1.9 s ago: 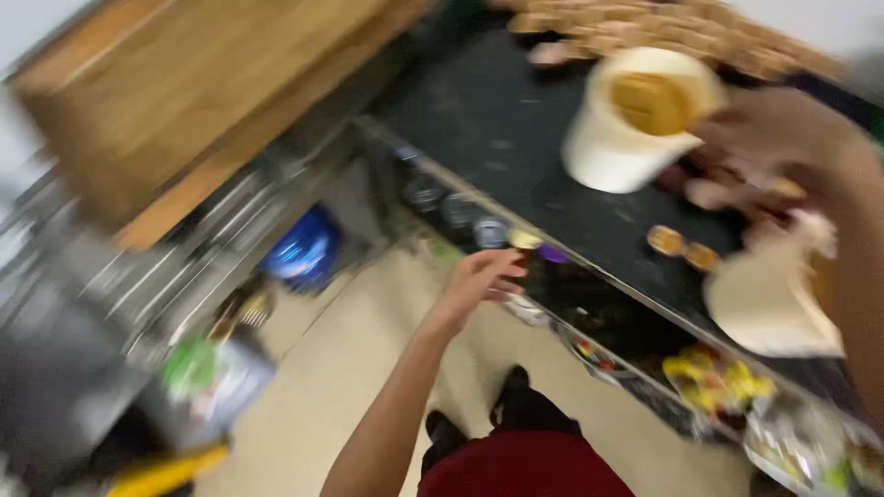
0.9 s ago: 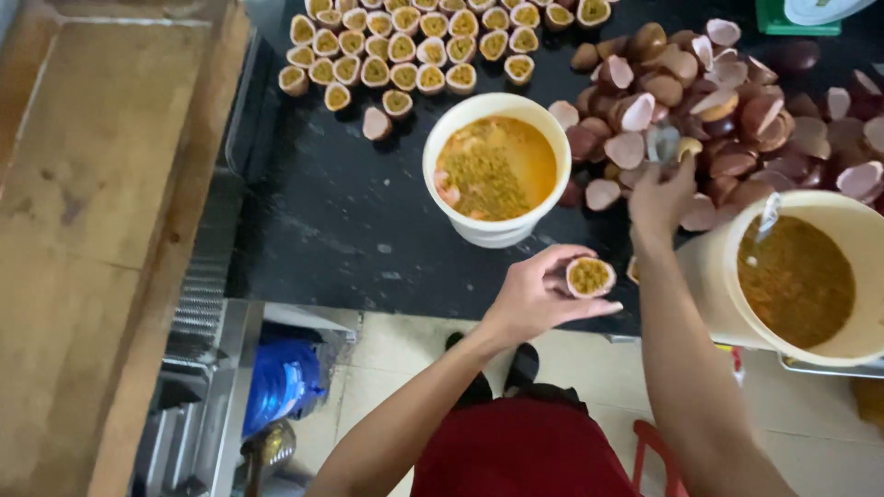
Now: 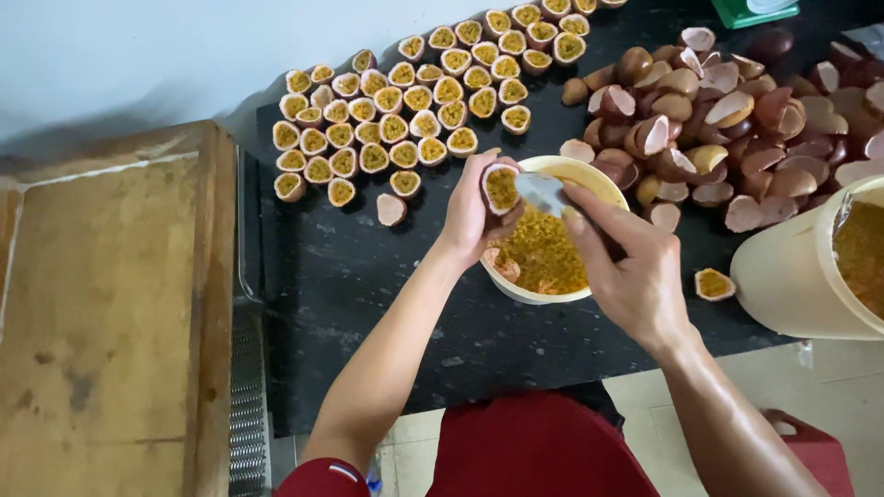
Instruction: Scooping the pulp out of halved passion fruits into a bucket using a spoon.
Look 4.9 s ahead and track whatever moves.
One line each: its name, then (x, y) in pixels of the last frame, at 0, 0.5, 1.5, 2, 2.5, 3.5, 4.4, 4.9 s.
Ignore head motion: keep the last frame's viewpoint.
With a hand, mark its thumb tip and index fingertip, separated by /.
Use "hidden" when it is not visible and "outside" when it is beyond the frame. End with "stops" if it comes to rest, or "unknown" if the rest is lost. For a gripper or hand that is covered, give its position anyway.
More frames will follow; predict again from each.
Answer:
metal spoon: (547, 196) (549, 197) (569, 217) (577, 234) (598, 175) (586, 173) (600, 187) (607, 194)
passion fruit half: (500, 188) (523, 195) (543, 196) (539, 190) (547, 204) (540, 186) hidden hidden
left hand: (489, 150)/(520, 183) (530, 160)/(547, 187) (554, 165)/(543, 203) (554, 157)/(552, 194) (565, 159)/(578, 157) (547, 152)/(552, 134) (883, 149)/(876, 91) (726, 323)/(724, 279)
right hand: (573, 222)/(572, 189) (571, 227)/(569, 192) (590, 236)/(577, 204) (600, 250)/(591, 223) (583, 204)/(568, 205) (568, 218)/(560, 220) (587, 238)/(600, 230) (609, 222)/(607, 213)

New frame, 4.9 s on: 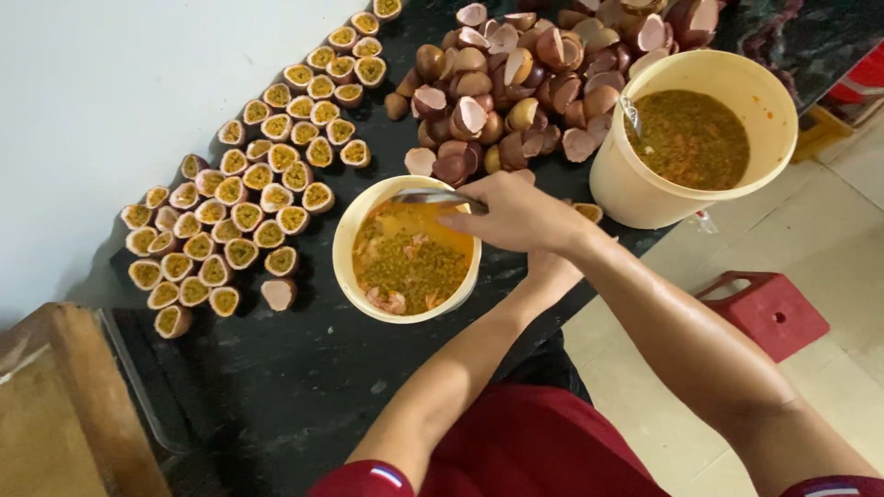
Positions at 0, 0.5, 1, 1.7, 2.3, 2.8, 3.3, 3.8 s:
metal spoon: (435, 197) (438, 181) (390, 217) (373, 243) (392, 237) (415, 248) (443, 207) (405, 209)
passion fruit half: (587, 214) (531, 308) (325, 245) (372, 239) (385, 235) (386, 227) (379, 224) (374, 227)
left hand: (609, 244)/(586, 209) (547, 336)/(534, 283) (263, 226)/(331, 235) (364, 208)/(384, 234) (376, 209)/(393, 240) (371, 212)/(387, 224) (366, 215)/(385, 218) (364, 221)/(369, 211)
right hand: (447, 222)/(448, 211) (438, 200)/(448, 194) (416, 230)/(406, 194) (406, 254)/(379, 227) (427, 246)/(404, 222) (445, 249)/(436, 237) (446, 232)/(446, 221) (410, 250)/(419, 263)

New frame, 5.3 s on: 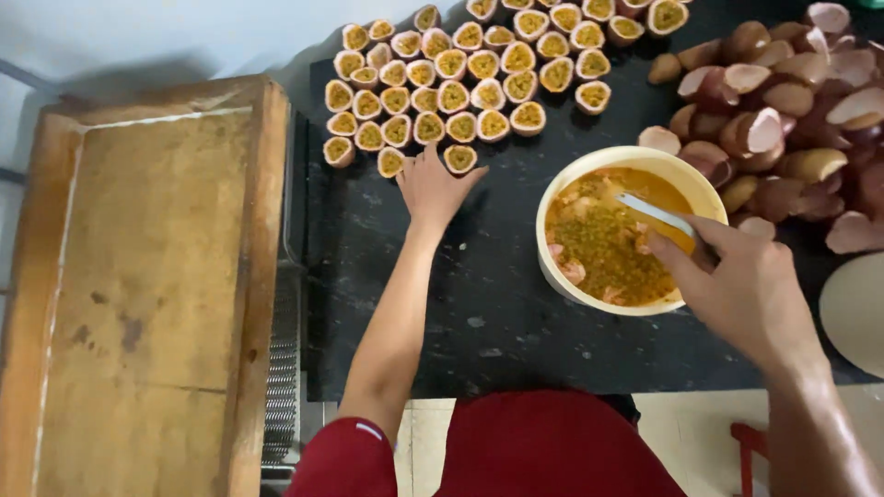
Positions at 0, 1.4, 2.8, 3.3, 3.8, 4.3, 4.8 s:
metal spoon: (660, 218) (638, 202) (644, 252) (682, 262) (720, 273) (760, 284) (665, 295)
passion fruit half: (460, 160) (605, 197) (670, 207) (720, 203) (775, 199) (837, 194) hidden
left hand: (481, 166)/(434, 138) (586, 144)/(614, 174) (662, 189)/(645, 199) (882, 180)/(876, 166) outside (807, 136)/(779, 159) (797, 72)/(741, 72)
right hand: (653, 248)/(691, 241) (670, 237)/(678, 194) (687, 269)/(666, 249) (622, 236)/(628, 217) (700, 244)/(708, 215) (776, 316)/(780, 281) (680, 316)/(675, 284)

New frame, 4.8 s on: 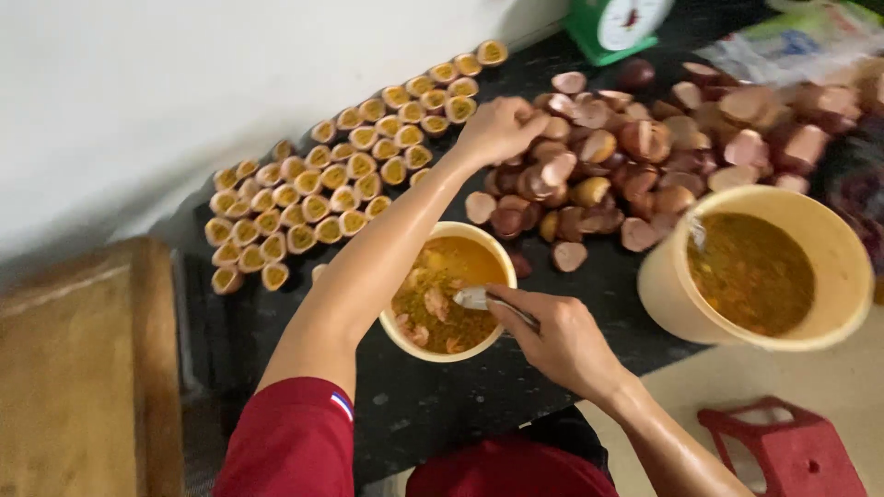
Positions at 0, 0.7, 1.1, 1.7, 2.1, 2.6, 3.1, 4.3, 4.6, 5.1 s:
metal spoon: (483, 300) (464, 280) (459, 270) (382, 262) (411, 263) (426, 279) (428, 272) (478, 237) (507, 235) (513, 243)
passion fruit half: hidden (392, 202) (357, 209) (399, 252) (420, 259) (436, 265) (430, 264) (421, 253) (434, 184) (464, 187)
left hand: (550, 122)/(523, 129) (401, 213)/(373, 198) (330, 217)/(361, 199) (379, 215)/(409, 239) (414, 220)/(429, 252) (437, 237)/(439, 269) (443, 233)/(442, 271) (407, 221)/(427, 231) (427, 165)/(433, 170) (479, 155)/(468, 132)
right hand: (496, 312)/(490, 290) (483, 297)/(482, 272) (479, 284)/(482, 263) (408, 286)/(405, 254) (433, 282)/(433, 256) (437, 293)/(433, 270) (453, 291)/(429, 264) (466, 281)/(477, 269) (496, 260)/(494, 263) (510, 267)/(519, 263)

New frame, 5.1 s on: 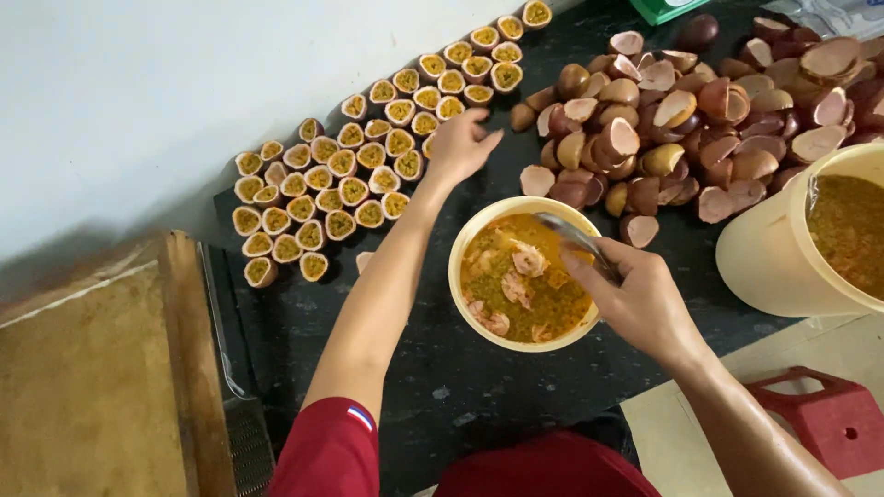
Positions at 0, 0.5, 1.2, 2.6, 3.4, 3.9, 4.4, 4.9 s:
metal spoon: (570, 235) (552, 240) (519, 230) (494, 280) (514, 291) (555, 242) (583, 242) (537, 250)
passion fruit half: (508, 176) (532, 176) stops
passion fruit half: (461, 164) (467, 160) (386, 197) (485, 270) (497, 265) (487, 237) hidden hidden
passion fruit half: (395, 206) (395, 206) (395, 206) (395, 206) (395, 206) (395, 206) (395, 206) (377, 217)
left hand: (502, 137)/(485, 113) (482, 178)/(444, 146) (365, 186)/(418, 176) (480, 232)/(479, 264) (480, 235)/(493, 244) (472, 207)/(477, 220) (572, 121)/(558, 82) (402, 227)/(360, 209)
right hand: (572, 262)/(576, 256) (557, 267)/(562, 250) (548, 249)/(542, 240) (530, 298)/(504, 270) (547, 305)/(533, 286) (564, 276)/(562, 245) (595, 266)/(593, 239) (550, 275)/(549, 243)

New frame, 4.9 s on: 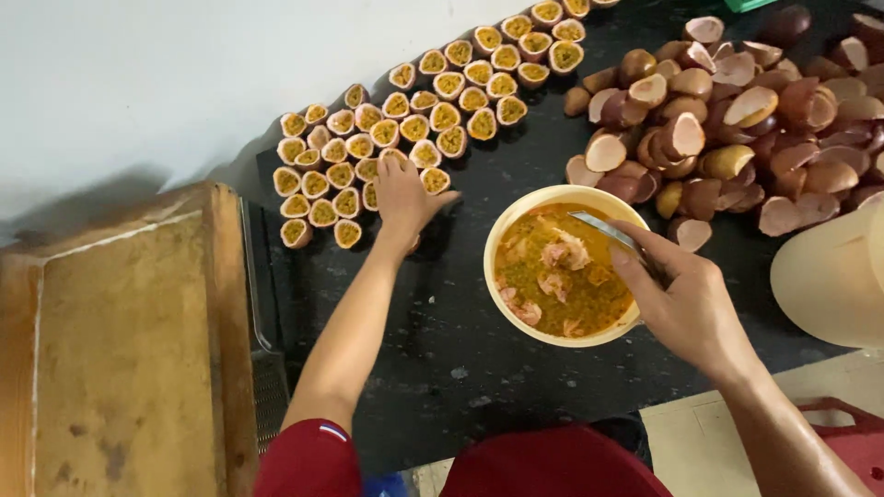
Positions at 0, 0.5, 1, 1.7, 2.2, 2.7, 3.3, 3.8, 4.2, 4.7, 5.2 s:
metal spoon: (606, 231) (601, 227) (543, 225) (510, 226) (540, 249) (551, 243) (566, 260) (601, 215) (590, 209) (584, 236) (576, 247)
passion fruit half: (434, 181) (411, 170) (433, 222) (495, 247) (563, 254) (573, 255) (608, 258) (651, 270) (639, 265) (562, 228) hidden
left hand: (454, 195)/(414, 172) (429, 185)/(415, 153) (411, 161)/(484, 186) (484, 182)/(522, 208) (532, 199)/(530, 234) (537, 201)/(533, 240) (546, 210)/(557, 222) (559, 210)/(566, 204) (554, 205)/(563, 196) (486, 170)/(511, 188) (637, 121)/(619, 107)
right hand: (619, 258)/(620, 225) (611, 253)/(612, 220) (576, 249)/(571, 223) (546, 248)/(542, 209) (564, 272)/(551, 241) (581, 273)/(563, 229) (600, 279)/(588, 250) (575, 265)/(568, 240) (572, 260)/(573, 238) (576, 271)/(579, 261) (583, 287)/(600, 250)

